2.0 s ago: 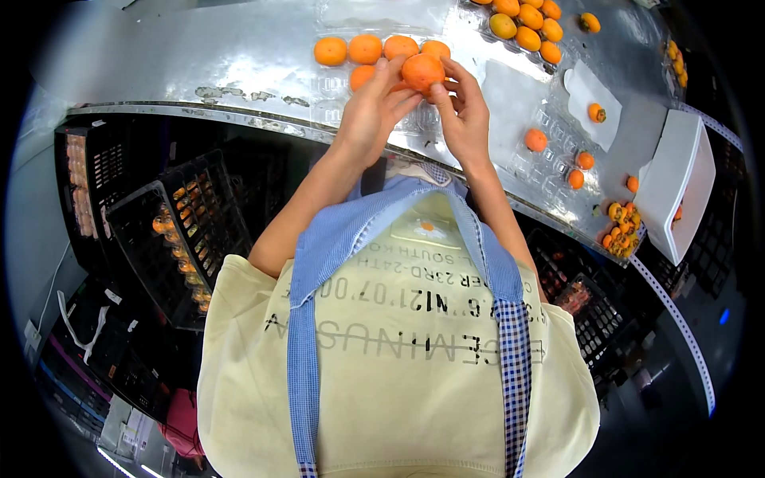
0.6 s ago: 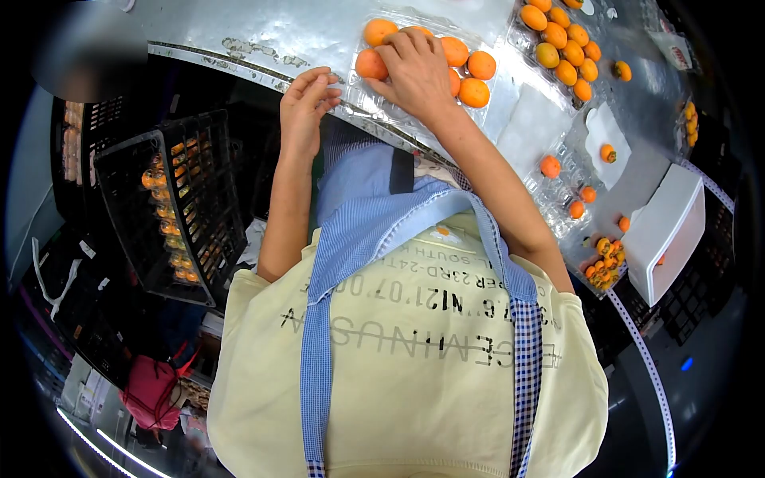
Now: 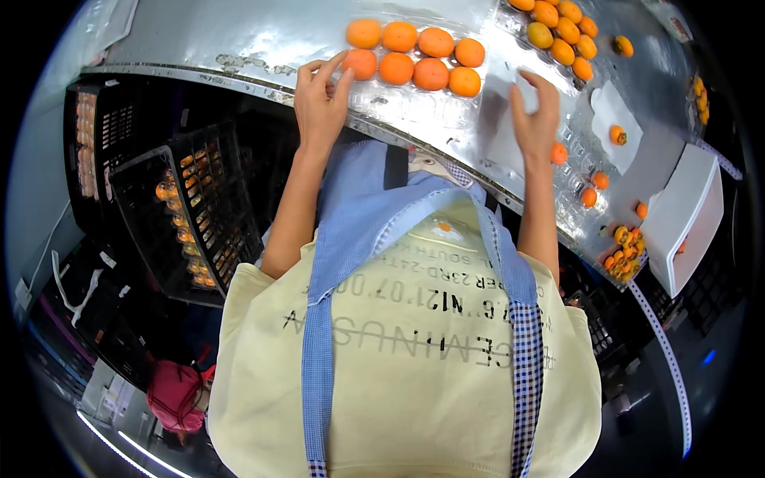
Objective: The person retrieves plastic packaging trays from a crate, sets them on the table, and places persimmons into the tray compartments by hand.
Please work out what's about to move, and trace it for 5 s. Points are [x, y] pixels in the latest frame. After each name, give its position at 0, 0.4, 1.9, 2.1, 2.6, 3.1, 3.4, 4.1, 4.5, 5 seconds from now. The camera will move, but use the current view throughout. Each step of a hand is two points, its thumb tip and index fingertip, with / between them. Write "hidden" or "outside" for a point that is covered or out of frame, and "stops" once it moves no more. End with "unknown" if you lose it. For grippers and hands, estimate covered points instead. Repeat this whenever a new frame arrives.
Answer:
clear plastic clamshell tray: [574, 170] [577, 170] [600, 193] [600, 193] [569, 177] [554, 178] [574, 192] stops
orange persimmon: [558, 153] [558, 153] [586, 174] [583, 174] hidden hidden hidden hidden hidden hidden
orange persimmon: [600, 180] [600, 180] [600, 180] [600, 180] [600, 180] [584, 182] [587, 184] hidden hidden hidden
orange persimmon: [588, 197] [588, 197] [588, 197] [588, 197] [588, 197] [588, 197] [588, 197] [576, 202] [612, 216] [617, 213]
left hand: [350, 75]/[344, 57] [396, 78]/[389, 55] [581, 190]/[598, 160] [581, 192]/[597, 159] [549, 150]/[540, 131] [519, 149]/[518, 131] [560, 175]/[576, 166] [547, 184]/[558, 177] stops
right hand: [512, 89]/[522, 75] [577, 151]/[586, 145] [591, 187]/[590, 164] [595, 184]/[585, 164] [671, 222]/[667, 211] [583, 191]/[593, 181] [585, 193]/[598, 188] [570, 211]/[584, 193] [619, 226]/[609, 202] [626, 218]/[612, 209]

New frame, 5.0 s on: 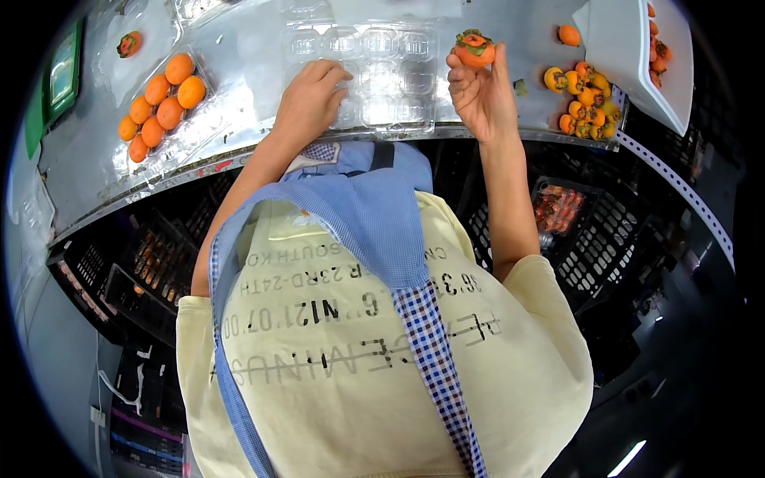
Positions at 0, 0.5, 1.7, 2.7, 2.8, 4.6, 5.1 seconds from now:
clear plastic clamshell tray: [371, 79] [369, 74] [398, 23] [609, 110] [628, 176] hidden [621, 284]
white foam sheet: [400, 10] [400, 10] hidden [638, 210] [651, 248] hidden hidden
left hand: [343, 93]/[348, 79] [345, 88]/[348, 71] outside [556, 106]/[557, 104] [594, 201]/[590, 171] unknown
right hand: [501, 47]/[460, 49] outside [524, 3]/outside [625, 234]/[637, 207] [627, 279]/[638, 261] unknown

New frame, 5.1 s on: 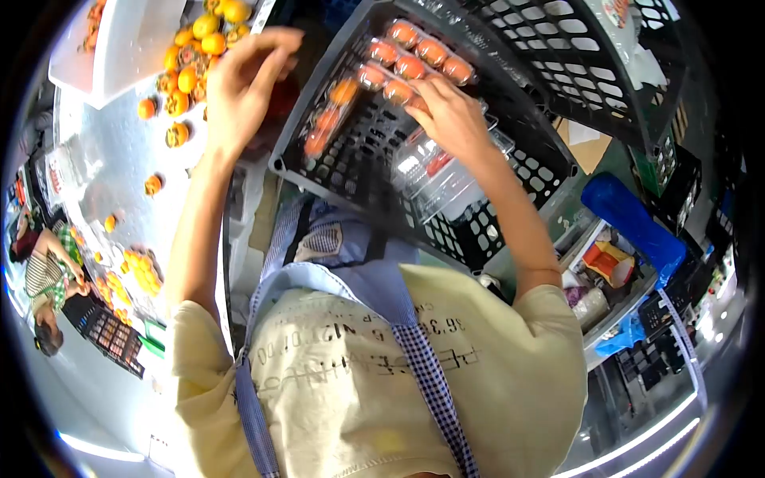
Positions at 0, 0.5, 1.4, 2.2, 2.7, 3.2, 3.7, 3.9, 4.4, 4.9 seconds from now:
labelled twelve-cell persimmon clamshell: [412, 66] [416, 65] [177, 193] [181, 263] [179, 274] [171, 299] [176, 271] [175, 271] [175, 270] [179, 281]
left hand: [282, 53]/[292, 41] [236, 200]/[239, 192] [211, 338]/[152, 269] [170, 300]/[176, 280] [175, 304]/[178, 293] [185, 312]/[175, 310] [194, 290]/[195, 284] [196, 295]/[193, 300] [197, 292]/[192, 285] [200, 293]/[192, 287]
right hand: [410, 110]/[414, 83] [393, 111]/[397, 83] [165, 319]/[122, 334] [199, 299]/[178, 301] [182, 308]/[167, 303] [177, 338]/[165, 331] [194, 285]/[176, 296] [196, 286]/[177, 295] [195, 294]/[181, 308] [192, 306]/[188, 313]

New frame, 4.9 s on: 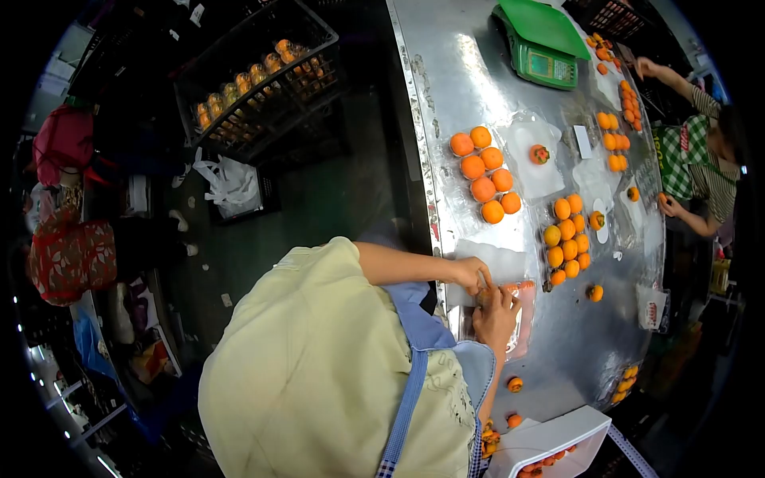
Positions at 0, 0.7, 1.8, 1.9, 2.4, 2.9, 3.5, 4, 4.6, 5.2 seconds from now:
small yellow-orange persimmon: [515, 384] [515, 384] [515, 384] [515, 384] [542, 372] hidden hidden [546, 342] stops
labelled twelve-cell persimmon clamshell: [500, 318] [502, 319] [485, 331] stops
left hand: [474, 296]/[487, 286] [480, 293]/[483, 283] [527, 312]/[541, 316] [526, 314]/[539, 315] [533, 313]/[541, 315] [524, 301]/[531, 293] [517, 282]/[521, 279] [505, 287]/[508, 286] [531, 306]/[531, 305] [528, 316]/[526, 315]
right hand: [483, 311]/[493, 287] [487, 302]/[495, 287] [577, 314]/[583, 313] [580, 336]/[590, 337] [543, 363]/[549, 370] [535, 340]/[547, 342] [526, 350]/[538, 351] [512, 310]/[526, 307] [526, 321]/[544, 318] [528, 331]/[537, 326]

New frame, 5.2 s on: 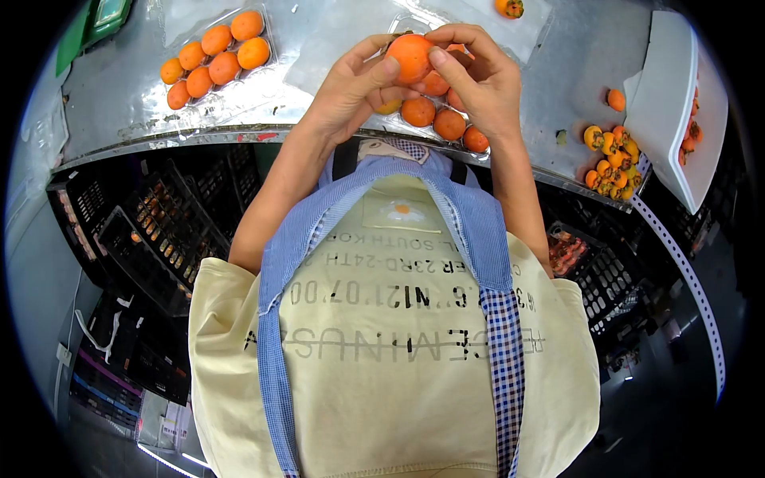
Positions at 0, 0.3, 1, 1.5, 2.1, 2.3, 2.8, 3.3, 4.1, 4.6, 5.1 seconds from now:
orange persimmon: [410, 59] [450, 60] hidden hidden hidden hidden hidden hidden hidden hidden hidden
orange persimmon: [398, 66] [398, 66] [398, 66] [396, 66] [397, 59] [402, 66] [695, 126] hidden hidden hidden hidden
orange persimmon: [445, 49] [445, 49] [445, 49] [445, 49] [445, 49] [445, 49] [445, 49] [445, 49] [446, 50] [448, 53] [635, 68]
left hand: [390, 56]/[410, 42] [407, 56]/[424, 52] [341, 50]/[347, 41] [330, 56]/[334, 47] [395, 69]/[387, 38] [403, 68]/[395, 46] [364, 61]/[365, 49] [380, 74]/[383, 62] [382, 78]/[387, 68] stops
right hand: [427, 62]/[431, 35] [434, 81]/[448, 41] [489, 62]/[491, 39] [400, 77]/[404, 54] [394, 83]/[406, 39] [399, 86]/[410, 44] [700, 131]/[697, 117] [460, 79]/[460, 51] [448, 57]/[452, 37] [447, 62]/[453, 35] [640, 76]/[636, 68]

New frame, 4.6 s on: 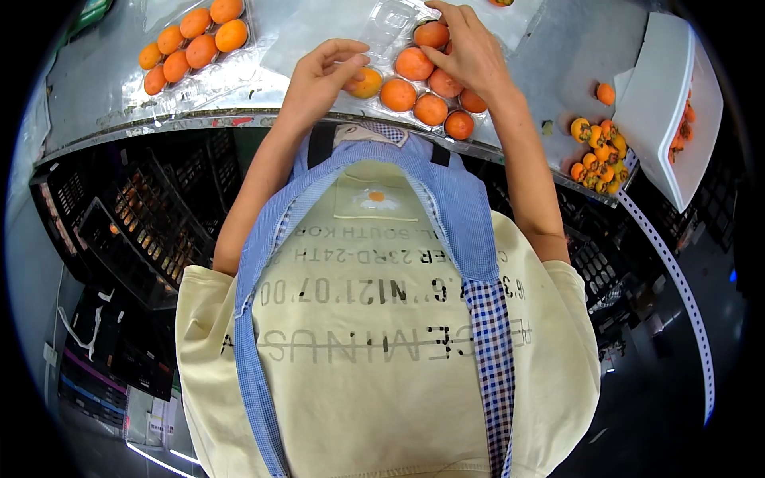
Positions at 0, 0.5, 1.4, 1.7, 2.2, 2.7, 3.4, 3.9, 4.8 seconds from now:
orange persimmon: [432, 35] [628, 61] hidden hidden hidden hidden hidden hidden hidden
orange persimmon: [446, 81] [446, 81] [452, 84] [543, 74] hidden hidden hidden hidden hidden
orange persimmon: [414, 63] [414, 63] [414, 63] [420, 65] [421, 67] [422, 62] [477, 63] hidden hidden
orange persimmon: [465, 52] [465, 52] [465, 52] [465, 52] [465, 52] [465, 52] [465, 52] [465, 52] [449, 63]
left hand: [361, 60]/[367, 50] [361, 60]/[365, 52] [408, 72]/[413, 53] [416, 73]/[429, 45] [418, 77]/[435, 51] [417, 72]/[439, 37] [453, 90]/[456, 45] [417, 68]/[420, 52] [446, 91]/[454, 36]
right hand: [430, 45]/[438, 17] [634, 70]/[630, 62] [457, 91]/[462, 72] [538, 82]/[552, 65] [610, 84]/[608, 75] [453, 66]/[452, 49] [515, 67]/[499, 46] [565, 59]/[571, 43] [477, 93]/[502, 46]

